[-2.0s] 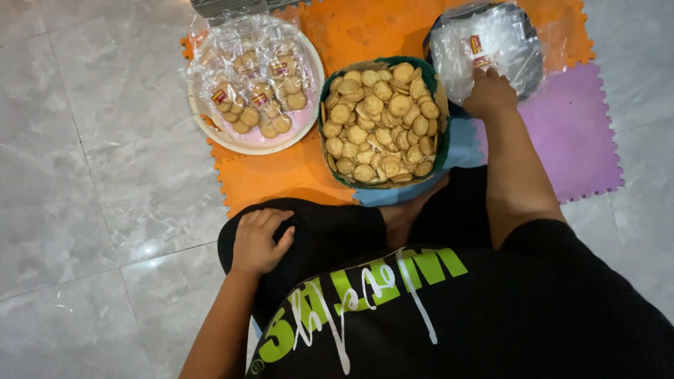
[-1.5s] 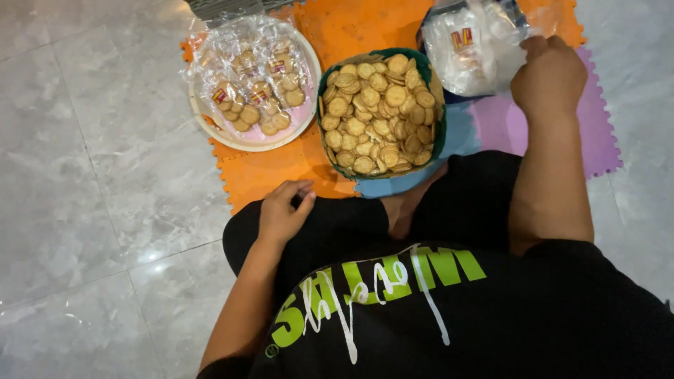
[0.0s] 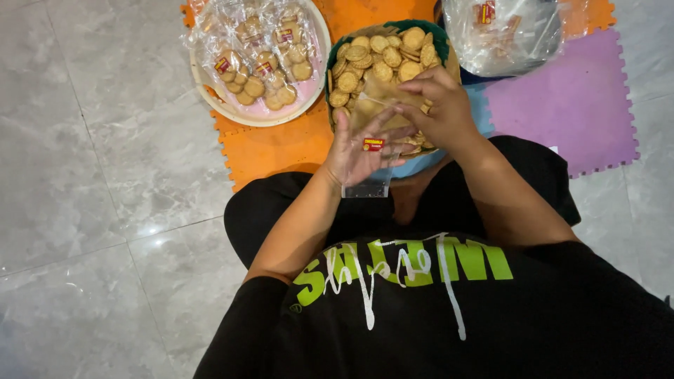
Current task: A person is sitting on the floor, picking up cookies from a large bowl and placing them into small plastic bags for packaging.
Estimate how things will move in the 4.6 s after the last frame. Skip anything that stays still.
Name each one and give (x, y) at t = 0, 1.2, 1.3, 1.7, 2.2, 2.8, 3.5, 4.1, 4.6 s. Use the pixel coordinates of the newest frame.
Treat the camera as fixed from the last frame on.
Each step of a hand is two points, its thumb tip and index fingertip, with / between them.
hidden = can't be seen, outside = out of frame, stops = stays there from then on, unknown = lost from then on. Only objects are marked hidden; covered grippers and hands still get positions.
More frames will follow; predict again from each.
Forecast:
clear plastic bag with red label: (376, 135) (381, 120) (376, 125) (387, 125) (381, 118) (356, 105) (358, 115) (358, 120) (360, 127)
round golden cookie: hidden hidden hidden hidden hidden hidden (414, 65) (407, 67) (388, 113)
left hand: (335, 111)/(399, 106) (360, 137)/(384, 107) (360, 135)/(383, 106) (359, 126)/(380, 117) (356, 121)/(379, 114) (319, 108)/(351, 108) (324, 111)/(357, 121) (327, 115)/(361, 122) (335, 115)/(371, 124)
right hand: (399, 107)/(402, 90) (408, 108)/(421, 104) (407, 124)/(408, 111) (409, 110)/(411, 113) (401, 90)/(407, 87) (428, 111)/(439, 98) (427, 69)/(429, 61) (414, 76)/(426, 52) (393, 102)/(386, 95)

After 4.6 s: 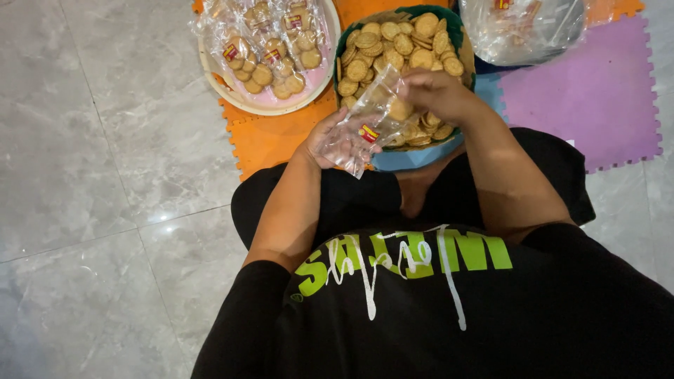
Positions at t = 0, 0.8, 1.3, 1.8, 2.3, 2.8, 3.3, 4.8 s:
clear plastic bag with red label: (369, 120) (372, 93) (376, 104) (363, 79) (365, 82) (367, 84) (370, 91) (371, 99)
round golden cookie: (398, 106) (381, 96) (365, 105) (346, 87) (348, 88) (349, 89) (355, 94) (361, 95)
round golden cookie: hidden hidden hidden hidden hidden (436, 55) (426, 66) (381, 108)
left hand: (343, 108)/(380, 117) (356, 120)/(359, 115) (362, 121)/(356, 118) (341, 108)/(343, 105) (342, 108)/(344, 106) (341, 106)/(345, 106) (345, 110)/(349, 108) (352, 111)/(354, 114)
right hand: (404, 95)/(396, 88) (407, 99)/(400, 73) (401, 123)/(387, 99) (440, 103)/(450, 101) (431, 122)/(448, 107) (445, 60)/(455, 44) (435, 66)/(440, 53) (391, 116)/(387, 92)

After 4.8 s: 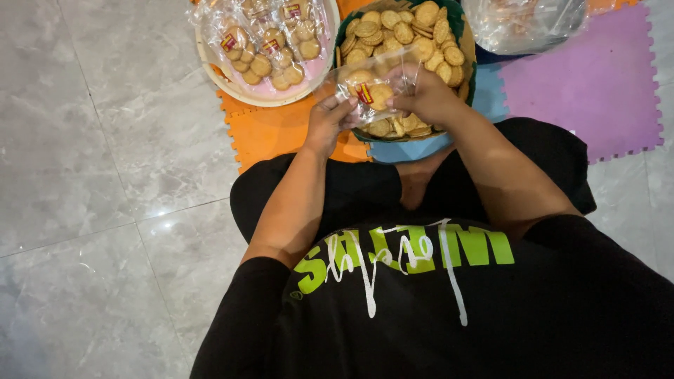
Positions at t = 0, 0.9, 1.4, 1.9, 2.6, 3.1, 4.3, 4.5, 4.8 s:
clear plastic bag with red label: (371, 88) (377, 102) (380, 97) (392, 90) (391, 68) (383, 68) stops
round golden cookie: (360, 84) (369, 102) (368, 108) (355, 108) (352, 76) (340, 77) stops
round golden cookie: (380, 97) (383, 115) (379, 118) (366, 117) (357, 90) (348, 89) stops
left hand: (352, 101)/(353, 104) (346, 80)/(359, 80) (385, 105)/(390, 101) (365, 107)/(366, 106) (342, 86)/(350, 83) (343, 88)/(346, 78) (339, 88)/(343, 80) stops
right hand: (391, 105)/(386, 81) (406, 106)/(400, 101) (400, 78)/(405, 79) (412, 62)/(425, 69) (429, 44)/(416, 52) (419, 58)/(425, 63) (382, 132)/(383, 124) (379, 133)/(382, 124) (385, 130)/(390, 128)

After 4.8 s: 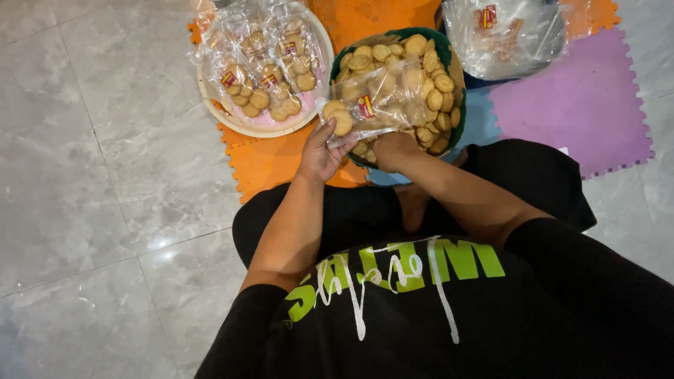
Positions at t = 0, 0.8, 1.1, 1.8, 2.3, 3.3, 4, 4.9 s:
clear plastic bag with red label: (374, 102) (371, 98) (367, 100) (369, 106) (369, 109) (367, 110) (373, 114) (379, 121)
round golden cookie: (334, 112) (329, 109) (327, 110) (330, 113) (329, 113) (333, 123) (339, 124) (342, 127)
round golden cookie: (340, 122) (337, 120) (333, 122) (335, 124) (335, 125) (339, 133) (346, 136) (351, 134)
round golden cookie: hidden hidden (420, 102) (423, 84) (424, 86) (400, 105) (397, 113) (375, 127)
left hand: (332, 119)/(336, 115) (326, 117)/(330, 112) (324, 117)/(328, 113) (326, 120)/(332, 113) (325, 120)/(330, 112) (330, 115)/(333, 115) (356, 133)/(345, 123) (366, 136)/(353, 125)
right hand: (381, 159)/(386, 156) (367, 148)/(371, 145) (416, 106)/(417, 98) (432, 85)/(438, 72) (432, 82)/(432, 72) (406, 111)/(414, 87) (402, 129)/(402, 95) (403, 135)/(394, 128)

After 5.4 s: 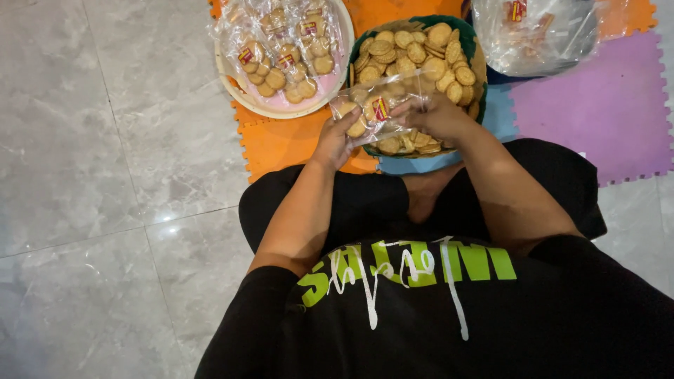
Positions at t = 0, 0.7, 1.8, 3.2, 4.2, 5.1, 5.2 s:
clear plastic bag with red label: (382, 106) (383, 107) (370, 89) (362, 84) stops
round golden cookie: (347, 111) (347, 114) (329, 105) (320, 106) stops
round golden cookie: (355, 126) (355, 127) (339, 119) (332, 118) stops
round golden cookie: (374, 108) (368, 105) (347, 91) (336, 89) stops
left hand: (359, 107)/(360, 111) (359, 107)/(358, 110) (337, 102)/(342, 99) (328, 100)/(333, 98) (325, 100)/(331, 98) (327, 98)/(327, 102) (325, 101)/(332, 99)
right hand: (400, 122)/(393, 110) (406, 130)/(387, 105) (422, 83)/(418, 75) (417, 107)/(414, 99) (413, 102)/(415, 96) (406, 102)/(414, 98) (421, 93)/(417, 81)

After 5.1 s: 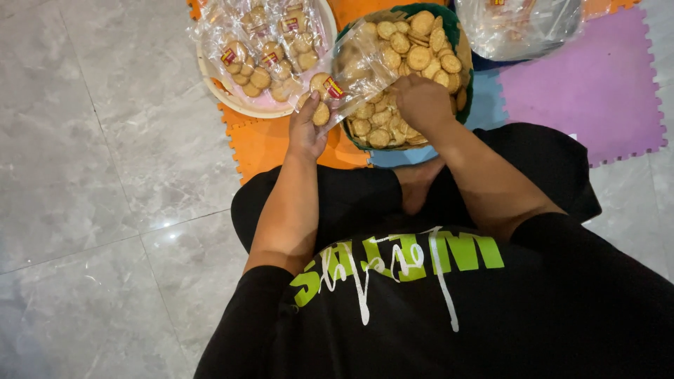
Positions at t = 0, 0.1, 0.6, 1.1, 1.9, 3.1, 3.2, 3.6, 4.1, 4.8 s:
clear plastic bag with red label: (347, 77) (348, 77) (354, 85) (358, 92) (363, 98) stops
round golden cookie: (306, 102) (307, 101) (314, 103) (318, 106) (323, 107) stops
round golden cookie: (319, 114) (320, 113) (325, 116) (329, 118) (333, 121) stops
round golden cookie: (321, 85) (321, 84) (330, 88) (337, 92) (345, 95) stops
round golden cookie: hidden hidden (415, 50) (408, 65) (377, 107) (361, 110) (359, 111) (356, 115) stops
left hand: (316, 92)/(316, 97) (315, 95)/(321, 93) (322, 98)/(327, 97) (329, 101)/(331, 96) (336, 105)/(333, 94) (339, 105)/(335, 91) (340, 104)/(338, 96) (348, 108)/(341, 101) (344, 107)/(342, 97) (342, 108)/(342, 101)
right hand: (397, 92)/(405, 88) (411, 82)/(407, 69) (428, 55)/(433, 39) (419, 64)/(418, 49) (385, 103)/(376, 94) (383, 109)/(378, 102) (384, 113)/(374, 103) (385, 120)/(373, 104) (393, 119)/(367, 92) (392, 123)/(369, 109)

